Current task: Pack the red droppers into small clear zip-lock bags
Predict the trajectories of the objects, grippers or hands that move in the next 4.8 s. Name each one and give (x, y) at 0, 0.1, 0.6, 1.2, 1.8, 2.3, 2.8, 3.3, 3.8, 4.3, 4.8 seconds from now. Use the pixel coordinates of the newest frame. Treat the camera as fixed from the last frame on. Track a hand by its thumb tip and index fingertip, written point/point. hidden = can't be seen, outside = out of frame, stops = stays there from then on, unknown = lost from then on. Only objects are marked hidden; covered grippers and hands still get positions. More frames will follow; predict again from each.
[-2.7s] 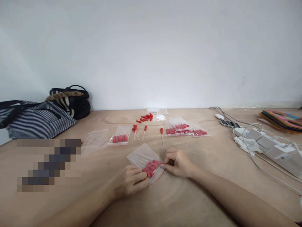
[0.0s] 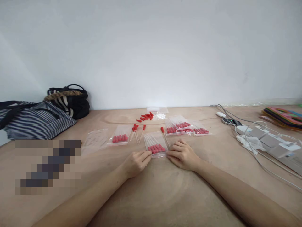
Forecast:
left hand: (150, 158)/(153, 158) (150, 158)/(152, 158) (148, 157)/(151, 159) (153, 156)/(154, 157) (157, 154)/(160, 154) (150, 154)/(154, 154) (156, 152)/(159, 153) (156, 156)/(160, 155) (150, 153)/(154, 155) (150, 155)/(154, 155) (149, 152)/(152, 152)
right hand: (169, 156)/(166, 156) (170, 155)/(166, 154) (171, 155)/(173, 160) (167, 153)/(167, 155) (165, 151)/(163, 152) (166, 150)/(165, 152) (166, 151)/(164, 153) (164, 152)/(162, 153) (169, 150)/(171, 155) (169, 151)/(173, 157) (166, 153)/(170, 153)

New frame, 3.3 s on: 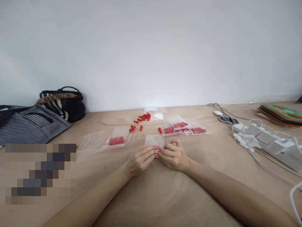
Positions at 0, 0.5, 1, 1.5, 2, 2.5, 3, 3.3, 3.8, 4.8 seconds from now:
clear zip-lock bag of red droppers: (154, 144) (155, 145) (155, 146) (156, 146) (156, 145) (148, 135) stops
small clear zip-lock bag: (91, 143) (91, 143) (91, 143) (91, 143) (91, 143) (91, 143) (93, 140) (92, 139) (140, 159) (145, 163)
left hand: (154, 157)/(158, 157) (148, 155)/(151, 157) (148, 157)/(151, 157) (146, 154)/(150, 154) (153, 156)/(161, 153) (132, 135)/(133, 133) (99, 138)/(96, 136) (98, 138)/(93, 141) (137, 153)/(138, 155) (155, 175)/(154, 152)
right hand: (161, 153)/(160, 155) (167, 151)/(169, 156) (166, 152)/(171, 158) (163, 154)/(168, 154) (166, 140)/(169, 144) (165, 139)/(170, 142) (168, 140)/(170, 142) (171, 142)/(172, 145) (173, 142)/(172, 146) (162, 162)/(159, 160)

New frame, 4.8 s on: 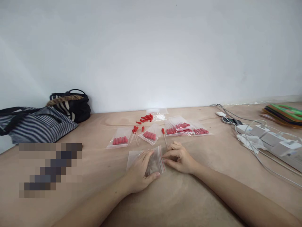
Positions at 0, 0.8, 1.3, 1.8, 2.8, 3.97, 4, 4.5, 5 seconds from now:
small clear zip-lock bag: (147, 161) (149, 160) (148, 165) (148, 165) (148, 165) (145, 167) stops
red-bulb dropper: (164, 134) (164, 134) (164, 134) (164, 130) (163, 159) (148, 167) stops
left hand: (157, 174)/(156, 152) (153, 180)/(153, 150) (157, 180)/(155, 151) (157, 186)/(156, 152) (159, 182)/(158, 152) (150, 184)/(152, 162) (150, 185)/(152, 163) (152, 190)/(154, 165) (152, 189)/(154, 164)
right hand: (164, 162)/(162, 160) (164, 187)/(149, 169) (164, 138)/(164, 139) (164, 128)/(163, 126) (165, 160)/(165, 156) (144, 129)/(146, 128) (141, 129)/(144, 127) (136, 135)/(137, 133) (133, 131)/(136, 129)

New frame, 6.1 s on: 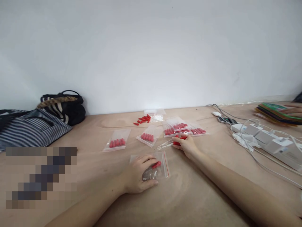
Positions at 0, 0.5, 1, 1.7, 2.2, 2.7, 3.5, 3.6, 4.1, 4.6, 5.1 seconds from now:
pair of red-bulb droppers: (175, 144) (179, 144) (185, 145) (183, 153) (168, 161) (166, 163) (154, 165) (154, 165) hidden hidden hidden
red-bulb dropper: (176, 139) (176, 141) (171, 139) (171, 139) (171, 139) (171, 139) (171, 139) (171, 139) (172, 143) (186, 147) (176, 152)
red-bulb dropper: hidden hidden hidden (173, 142) (173, 142) (173, 142) (173, 142) (173, 142) (172, 145) (186, 148) (177, 154)
left hand: (157, 185)/(160, 162) (157, 185)/(159, 162) (156, 182)/(157, 158) (156, 180)/(157, 159) (156, 180)/(157, 158) (157, 180)/(157, 155) (156, 180)/(157, 154) (156, 181)/(157, 154) (153, 178)/(156, 159) stops
right hand: (172, 138)/(177, 137) (175, 149)/(174, 143) (183, 147)/(178, 144) (182, 156)/(176, 153) (168, 169)/(166, 159) (168, 167)/(167, 163) (160, 166)/(160, 165) (161, 163)/(162, 162) (169, 147)/(168, 144) (180, 151)/(183, 152) (171, 157)/(174, 156)

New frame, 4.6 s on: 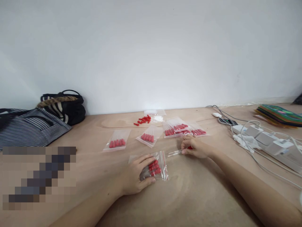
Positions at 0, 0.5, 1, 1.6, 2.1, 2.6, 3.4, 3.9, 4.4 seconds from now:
red-bulb dropper: (186, 148) (176, 153) (173, 158) (173, 153) (177, 157) (175, 152) (181, 147) (164, 153) (156, 158)
red-bulb dropper: (187, 149) (177, 155) (174, 161) (174, 156) (178, 161) stops
left hand: (153, 180)/(156, 159) (154, 181)/(156, 158) (154, 179)/(156, 157) (154, 179)/(156, 156) (154, 178)/(150, 154) (154, 179)/(151, 153) (154, 178)/(150, 154) (154, 179)/(154, 154) (155, 179)/(154, 154)
right hand: (180, 152)/(183, 153) (172, 158)/(175, 158) (169, 164)/(172, 163) (166, 161)/(164, 158) (179, 160)/(179, 162) (177, 153)/(178, 156) (183, 149)/(183, 152) (166, 155)/(165, 152) (161, 157)/(160, 155)

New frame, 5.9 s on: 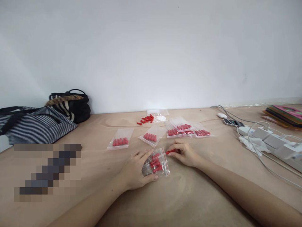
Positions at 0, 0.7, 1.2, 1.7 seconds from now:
small clear zip-lock bag: (153, 164) (153, 164) (156, 169) (157, 170)
red-bulb dropper: (169, 152) (158, 155) (162, 161) hidden
left hand: (156, 178)/(154, 151) (156, 178)/(155, 150) (156, 183)/(155, 148) (156, 184)/(155, 150)
right hand: (169, 153)/(167, 153) (157, 156)/(156, 145) (166, 164)/(167, 160) (166, 172)/(162, 160)

